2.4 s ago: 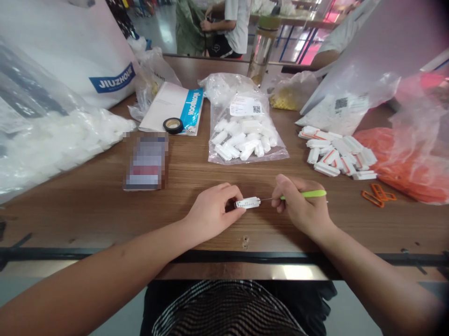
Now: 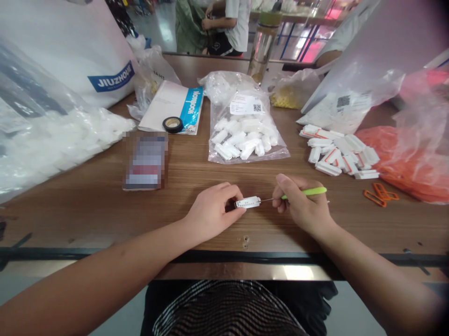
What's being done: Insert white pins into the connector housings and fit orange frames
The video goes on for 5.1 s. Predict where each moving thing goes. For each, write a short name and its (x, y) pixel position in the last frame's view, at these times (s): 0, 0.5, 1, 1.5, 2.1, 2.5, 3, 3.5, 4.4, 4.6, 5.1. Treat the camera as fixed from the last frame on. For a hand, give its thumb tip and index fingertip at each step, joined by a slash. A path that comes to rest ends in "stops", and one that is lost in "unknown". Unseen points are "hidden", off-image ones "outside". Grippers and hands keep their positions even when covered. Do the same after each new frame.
green-handled pick tool: (303, 193) (300, 192) (305, 198) (307, 190) (299, 188) (300, 202) (303, 195) (301, 192) (307, 200) (304, 198) (303, 197)
right hand: (277, 175)/(276, 201) (274, 175)/(275, 201) (278, 179)/(277, 205) (281, 171)/(279, 197) (275, 171)/(276, 196) (273, 185)/(276, 208) (278, 176)/(277, 201) (274, 174)/(277, 199) (278, 181)/(279, 206) stops

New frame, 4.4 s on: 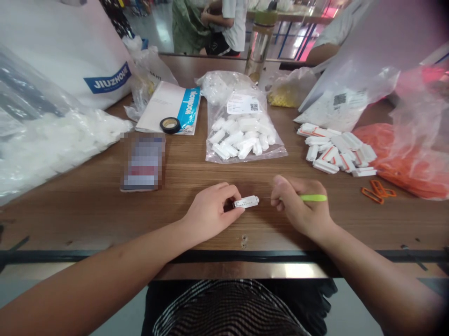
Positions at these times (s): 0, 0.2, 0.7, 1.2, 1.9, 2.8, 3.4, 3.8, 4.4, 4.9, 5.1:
green-handled pick tool: (303, 198) (301, 196) (300, 195) (300, 193) (299, 196) (300, 195) (300, 192) (301, 191) (347, 168) (365, 201) (336, 210)
left hand: (240, 208)/(238, 207) (240, 208)/(238, 208) (240, 208)/(238, 207) (239, 208)/(238, 207) (240, 208)/(238, 207) (240, 208)/(239, 206) (240, 208)/(238, 208) (240, 207)/(239, 207) (239, 208)/(237, 207) (245, 209)/(248, 201) (245, 206)/(246, 202)
right hand: (274, 179)/(276, 205) (274, 178)/(276, 204) (272, 179)/(275, 204) (272, 177)/(274, 202) (272, 179)/(275, 205) (273, 177)/(275, 202) (274, 174)/(273, 199) (274, 174)/(272, 198) (312, 152)/(311, 171) (339, 189)/(331, 192) (322, 217)/(319, 198)

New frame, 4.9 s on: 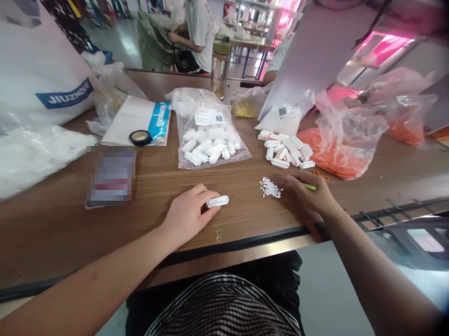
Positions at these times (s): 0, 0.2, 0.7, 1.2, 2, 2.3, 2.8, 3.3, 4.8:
white connector housing: (218, 202) (216, 201) (223, 192) (234, 195) (233, 205) (232, 204) (236, 201) (237, 202) (235, 197)
green-handled pick tool: (306, 186) (290, 197) stops
orange plastic frame: (319, 175) (319, 175) hidden hidden hidden hidden (316, 172) (261, 186) (241, 196)
left hand: (217, 207)/(220, 199) (217, 204)/(217, 200) (225, 197)/(225, 193) (236, 199)/(234, 194) (234, 211)/(232, 207) (234, 210)/(231, 206) (240, 207)/(235, 201) (240, 207)/(240, 192) (237, 208)/(238, 191)
right hand: (287, 179)/(284, 182) (279, 203)/(275, 188) (310, 181)/(306, 180) (309, 179)/(311, 182) (312, 172)/(314, 174) (312, 173)/(312, 173) (312, 168)/(309, 167) (265, 185)/(265, 182) (242, 202)/(243, 201)

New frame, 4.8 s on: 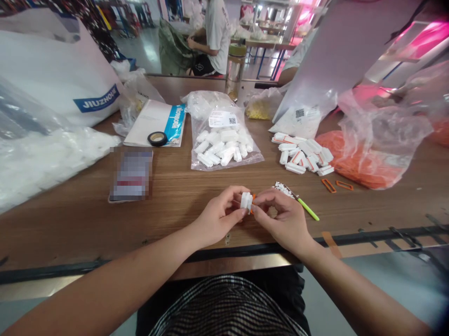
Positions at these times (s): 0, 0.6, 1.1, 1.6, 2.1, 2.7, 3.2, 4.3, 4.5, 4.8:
orange plastic frame: (253, 201) (253, 199) (251, 201) (253, 203) (252, 200) (245, 196) (244, 196) (238, 196) (240, 198) (246, 199)
left hand: (248, 212)/(250, 195) (248, 211)/(249, 194) (247, 210)/(250, 194) (249, 212)/(253, 196) (252, 213)/(251, 193) (247, 203)/(243, 187) (246, 203)/(242, 188) (242, 200)/(241, 184) (243, 202)/(243, 184) (244, 204)/(245, 186)
right hand: (253, 207)/(255, 206) (254, 206)/(255, 203) (256, 204)/(254, 206) (254, 205)/(253, 202) (252, 204)/(253, 202) (251, 208)/(249, 205) (251, 211)/(251, 213) (249, 216)/(243, 212) (254, 210)/(249, 208) (251, 205)/(251, 205)

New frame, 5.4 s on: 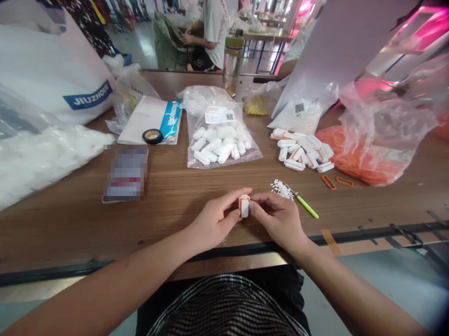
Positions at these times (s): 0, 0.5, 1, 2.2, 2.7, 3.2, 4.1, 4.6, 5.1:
white connector housing: (244, 206) (243, 211) (274, 182) hidden hidden hidden hidden hidden hidden
orange plastic frame: (244, 199) (241, 199) (273, 182) hidden hidden hidden hidden hidden hidden
white connector housing: hidden hidden hidden hidden (226, 179) (239, 187) (241, 195) (236, 210) (236, 210)
left hand: (243, 212)/(254, 191) (240, 201)/(249, 195) (243, 206)/(243, 187) (234, 196)/(235, 199) (223, 184)/(224, 178) (229, 190)/(240, 180) (235, 201)/(234, 197) (230, 215)/(237, 209) (230, 216)/(236, 210)
right hand: (249, 204)/(248, 203) (247, 204)/(243, 204) (271, 185)/(270, 171) (230, 162)/(217, 152) (236, 184)/(224, 171) (246, 193)/(241, 182) (274, 187)/(268, 173) (302, 200)/(296, 196) (306, 192)/(303, 194)

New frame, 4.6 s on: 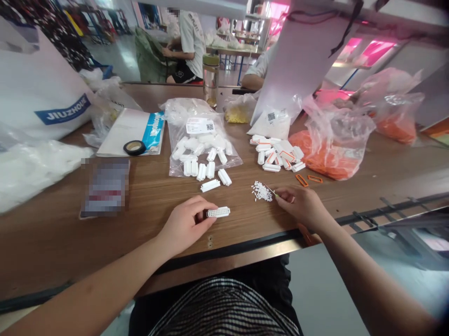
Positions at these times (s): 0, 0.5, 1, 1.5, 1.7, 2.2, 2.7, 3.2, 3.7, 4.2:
right hand: (279, 198)/(274, 195) (281, 191)/(279, 193) (266, 195)/(267, 201) (278, 198)/(281, 204) (276, 202)/(281, 209) (279, 206)/(281, 211) (261, 208)/(264, 214) (218, 211)/(220, 215) (216, 211)/(216, 215) (216, 211)/(216, 215)

